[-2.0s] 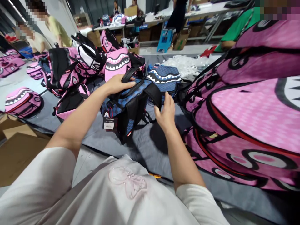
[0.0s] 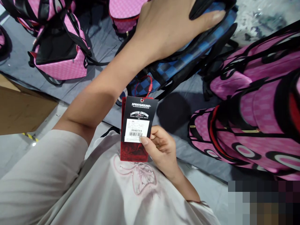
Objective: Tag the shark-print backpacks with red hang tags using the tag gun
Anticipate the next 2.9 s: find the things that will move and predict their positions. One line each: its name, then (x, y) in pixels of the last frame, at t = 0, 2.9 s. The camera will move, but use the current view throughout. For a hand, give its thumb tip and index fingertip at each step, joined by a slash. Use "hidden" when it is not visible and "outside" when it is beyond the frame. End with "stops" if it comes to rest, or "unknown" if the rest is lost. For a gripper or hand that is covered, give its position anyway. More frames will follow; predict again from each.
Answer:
left hand: (217, 17)/outside outside
right hand: (141, 137)/(144, 140) (225, 44)/(200, 54)

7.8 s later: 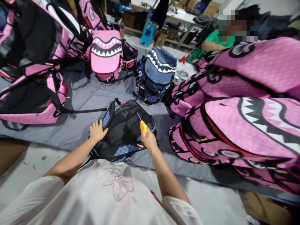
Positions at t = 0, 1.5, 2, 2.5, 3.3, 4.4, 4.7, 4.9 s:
blue checkered shark backpack: (123, 130) (111, 133) (112, 126) (113, 130) (114, 127) (120, 123) (118, 123) (117, 124)
yellow tag gun: hidden (139, 127) (132, 122) (132, 118) (132, 112) (123, 129) (141, 133) (149, 135)
left hand: (107, 127)/(100, 119) (129, 111)/(130, 105) (122, 115)/(122, 105) (125, 110)/(125, 101) (120, 114)/(118, 106) (99, 125)/(98, 120) (104, 133)/(103, 125) (116, 156)/(117, 141)

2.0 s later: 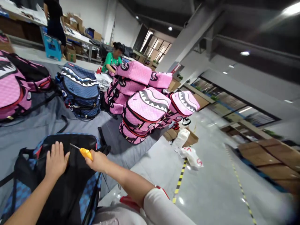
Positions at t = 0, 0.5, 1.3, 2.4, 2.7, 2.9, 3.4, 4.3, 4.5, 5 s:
blue checkered shark backpack: (61, 178) (65, 183) (64, 176) (71, 166) (69, 168) (66, 171) (70, 167) (72, 163) (74, 169) (75, 171)
yellow tag gun: (86, 153) (83, 149) (79, 143) (79, 172) (101, 157) (109, 153) (119, 174) (107, 207) (100, 205) (101, 200)
left hand: (69, 154)/(61, 142) (69, 146)/(63, 135) (65, 153)/(55, 146) (33, 201)/(24, 195) (52, 204)/(41, 193) (88, 212)/(79, 192) (62, 194)/(71, 193) (22, 210)/(31, 202) (32, 207)/(40, 200) (27, 201)/(46, 192)

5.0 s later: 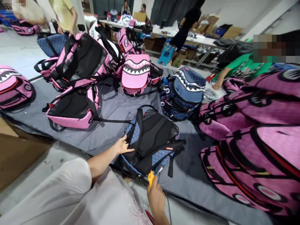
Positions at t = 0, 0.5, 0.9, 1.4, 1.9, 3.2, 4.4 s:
blue checkered shark backpack: (149, 142) (149, 139) (146, 133) (145, 132) (144, 132) (144, 131) (140, 136)
yellow tag gun: (151, 179) (152, 180) (154, 188) (142, 206) (137, 198) (139, 189) (141, 182)
left hand: (127, 134)/(131, 138) (123, 133)/(131, 138) (123, 132)/(129, 139) (126, 133)/(133, 137) (129, 162)/(136, 150) (129, 163)/(139, 147) (122, 177)/(124, 174)
right hand: (153, 183)/(154, 177) (153, 189)/(156, 183) (153, 195)/(156, 188) (139, 216)/(142, 205) (134, 203)/(138, 195) (137, 194)/(137, 194) (138, 184)/(138, 180)

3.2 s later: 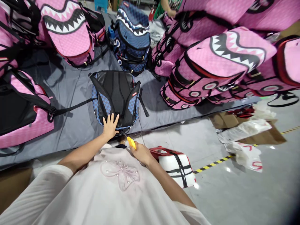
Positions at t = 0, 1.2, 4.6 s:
blue checkered shark backpack: (115, 100) (113, 105) (111, 111)
yellow tag gun: (132, 143) (130, 138) (145, 134)
left hand: (117, 132)/(118, 116) (115, 145)/(116, 142) (108, 94)/(107, 97)
right hand: (132, 147)/(132, 147) (129, 141)/(128, 139) (142, 137)/(147, 139)

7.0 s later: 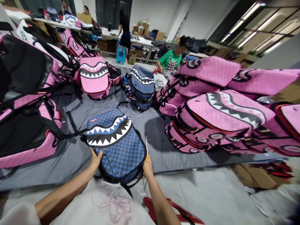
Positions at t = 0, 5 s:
yellow tag gun: (147, 155) (55, 132)
right hand: (141, 154)/(143, 153) (52, 133)/(59, 132)

